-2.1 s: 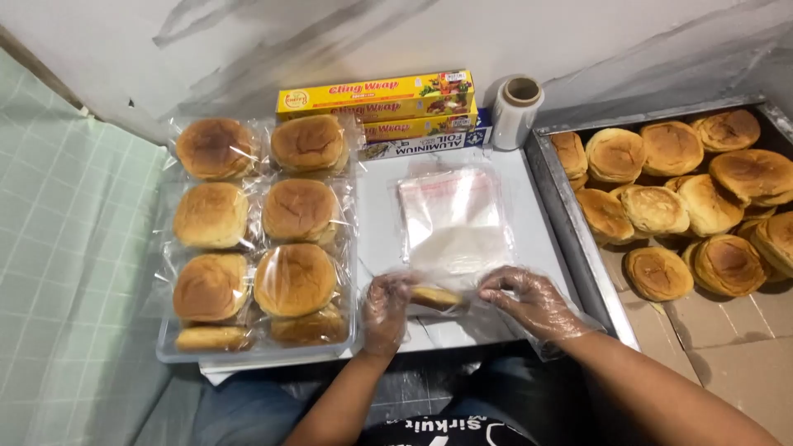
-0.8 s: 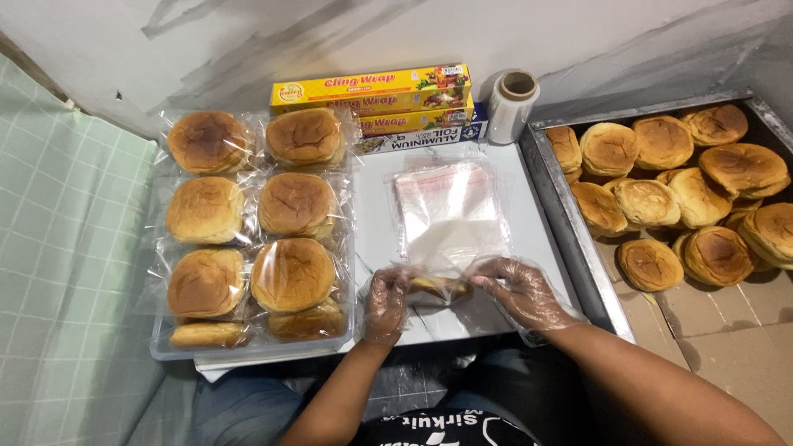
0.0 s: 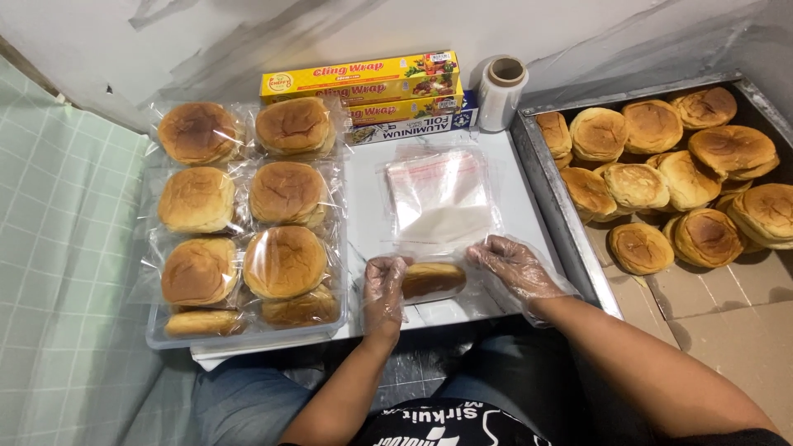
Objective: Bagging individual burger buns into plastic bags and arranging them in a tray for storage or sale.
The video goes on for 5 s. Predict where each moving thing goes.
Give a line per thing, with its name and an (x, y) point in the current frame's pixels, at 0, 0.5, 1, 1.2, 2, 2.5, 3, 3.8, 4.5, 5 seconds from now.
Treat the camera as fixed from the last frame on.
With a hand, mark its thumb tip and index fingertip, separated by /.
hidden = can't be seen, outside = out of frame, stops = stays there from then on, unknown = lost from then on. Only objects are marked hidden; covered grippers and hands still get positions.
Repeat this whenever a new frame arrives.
bagged burger bun: (432, 280) (442, 274) (433, 266) (432, 269) (432, 282) (426, 277) (433, 275) (512, 267) (440, 302) (441, 317)
left hand: (400, 259)/(398, 265) (411, 280)/(404, 287) (397, 274)/(399, 267) (424, 292)/(414, 272) (400, 283)/(394, 287) (402, 287)/(393, 278) (405, 300)/(371, 265) (520, 341)/(517, 285) (450, 307)/(429, 277) (451, 314)/(433, 293)
right hand: (469, 249)/(474, 262) (475, 244)/(478, 244) (477, 258)/(476, 263) (469, 279)/(468, 274) (472, 283)/(482, 293) (422, 323)/(402, 289) (454, 294)/(429, 259) (517, 257)/(485, 257) (443, 292)/(426, 275) (451, 286)/(441, 279)

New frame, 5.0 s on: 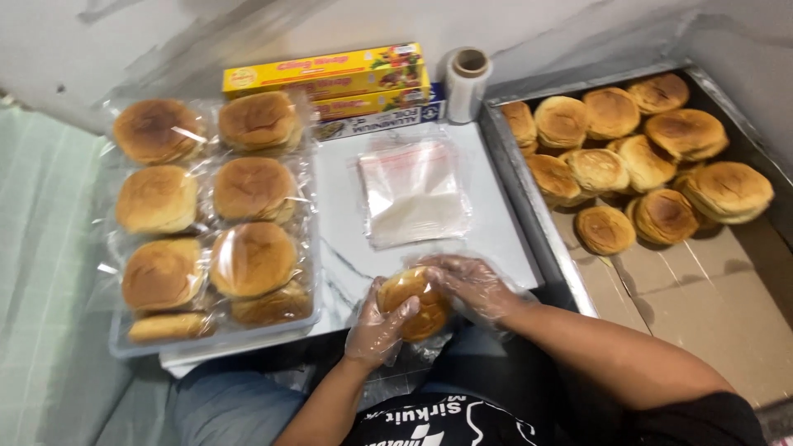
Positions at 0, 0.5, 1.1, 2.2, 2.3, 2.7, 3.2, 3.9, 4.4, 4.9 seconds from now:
bagged burger bun: (415, 304) (338, 311) (152, 189) (148, 273) stops
left hand: (424, 299)/(406, 281) (329, 302)/(314, 279) (131, 144)/(99, 160) (144, 298)/(13, 332) (147, 299)/(4, 334) (209, 309)/(126, 275) (281, 334)/(224, 318) (455, 230)/(443, 212) (449, 222)/(438, 211) (444, 233)/(439, 211)
right hand: (420, 270)/(412, 264) (441, 276)/(414, 253) (430, 259)/(417, 254) (431, 256)/(420, 256) (432, 256)/(421, 256) (427, 252)/(418, 254) (435, 260)/(423, 257) (437, 316)/(459, 315) stops

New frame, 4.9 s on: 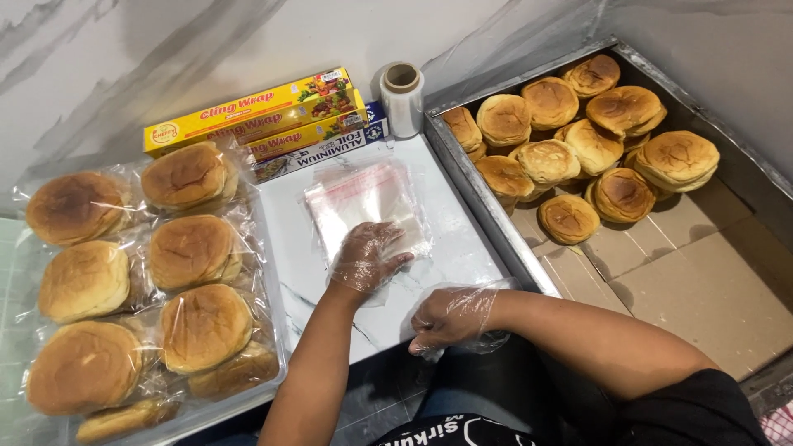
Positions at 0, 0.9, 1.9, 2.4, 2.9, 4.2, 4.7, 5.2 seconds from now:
clear plastic bag: hidden (370, 221) (374, 228) (420, 259) (425, 243) (427, 280) (422, 307) (416, 324)
left hand: (407, 258)/(399, 235) (404, 246)/(398, 237) (375, 225)/(377, 213) (419, 256)/(416, 259) (434, 289)/(427, 263) (381, 236)/(377, 239) (376, 248)/(367, 244) (389, 249)/(374, 253)
right hand: (412, 349)/(433, 342) (411, 347)/(432, 340) (404, 306)/(409, 308) (430, 213)/(435, 192) (434, 220)/(438, 191) (413, 244)/(417, 242) (422, 237)/(437, 244) (422, 249)/(431, 255)

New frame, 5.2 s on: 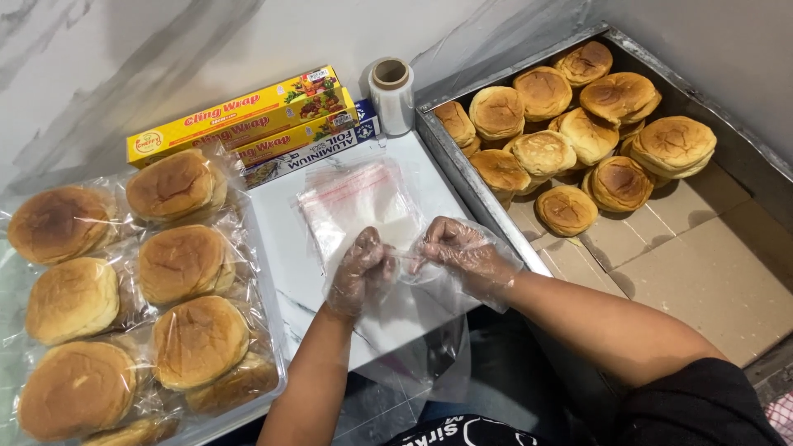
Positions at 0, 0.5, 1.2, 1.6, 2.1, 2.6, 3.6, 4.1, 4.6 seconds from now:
clear plastic bag: (415, 325) (419, 315) (368, 303) (385, 309) (393, 291) (442, 245) (416, 257) (418, 258) (407, 237)
left hand: (384, 249)/(369, 253) (409, 249)/(387, 254) (401, 242)/(399, 229) (415, 265)/(415, 242) (393, 231)/(395, 222) (439, 303)/(417, 240) (416, 269)/(417, 262) (444, 284)/(434, 265) (382, 242)/(376, 216)
right hand: (417, 247)/(427, 253) (421, 266)/(432, 270) (409, 307)/(382, 290) (401, 315)/(401, 301) (406, 285)/(399, 280) (421, 268)/(412, 240) (427, 250)/(407, 238) (427, 283)/(405, 246) (467, 212)/(452, 201)

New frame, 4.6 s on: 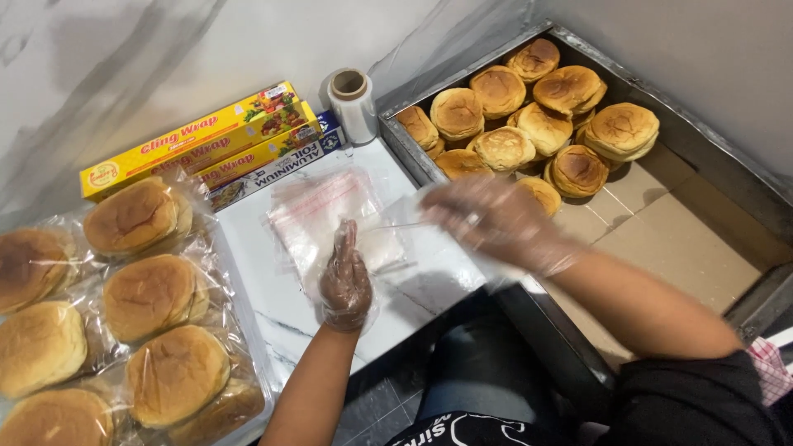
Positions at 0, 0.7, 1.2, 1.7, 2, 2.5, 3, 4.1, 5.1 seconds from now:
burger bun: (538, 196) (525, 201) (523, 224) (528, 224) (518, 209) (421, 254) (405, 249) (396, 334) (383, 310)
clear plastic bag: (378, 245) (364, 242) (366, 241) (363, 245) (367, 241) (384, 250) (412, 268) (407, 334) (395, 302)
left hand: (353, 253)/(345, 229) (363, 251)/(364, 231) (361, 253)/(362, 232) (359, 252)/(360, 233) (369, 251)/(364, 233) (386, 272)/(388, 245) (448, 299)/(460, 277) (388, 330)/(386, 311) (376, 314)/(371, 291)
right hand: (431, 216)/(416, 207) (514, 217)/(524, 185) (520, 247)/(528, 224) (532, 225)/(534, 215) (524, 201)/(519, 198) (450, 254)/(447, 246) (442, 270)/(440, 253) (423, 325)/(401, 283) (431, 282)/(411, 259)

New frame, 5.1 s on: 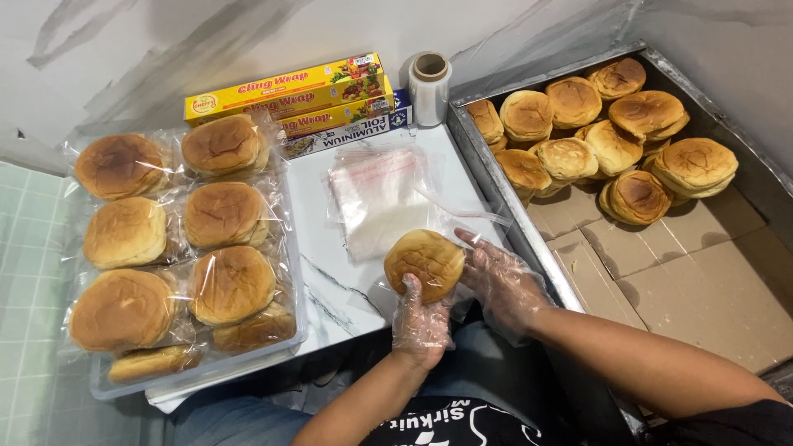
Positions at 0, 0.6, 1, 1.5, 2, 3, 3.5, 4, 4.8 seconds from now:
burger bun: (424, 265) (437, 295) (419, 290) (413, 275) (409, 289) (418, 298) (423, 310) (428, 296) (431, 336)
clear plastic bag: (434, 264) (438, 287) (418, 282) (416, 279) (409, 290) (419, 298) (419, 318) (426, 303) (428, 345)
left hand: (414, 270)/(412, 252) (404, 278)/(393, 252) (393, 280)/(390, 278) (372, 285)/(378, 283) (382, 318)/(384, 320) (394, 306)/(390, 325) (396, 312)/(402, 320) (410, 323)/(404, 281) (437, 334)/(440, 325)
right hand: (475, 249)/(458, 230) (468, 250)/(441, 253) (460, 261)/(449, 260) (461, 265)/(460, 265) (447, 292)/(451, 299) (455, 281)/(450, 253) (458, 316)/(420, 307) (442, 300)/(435, 288) (437, 301)/(427, 294)

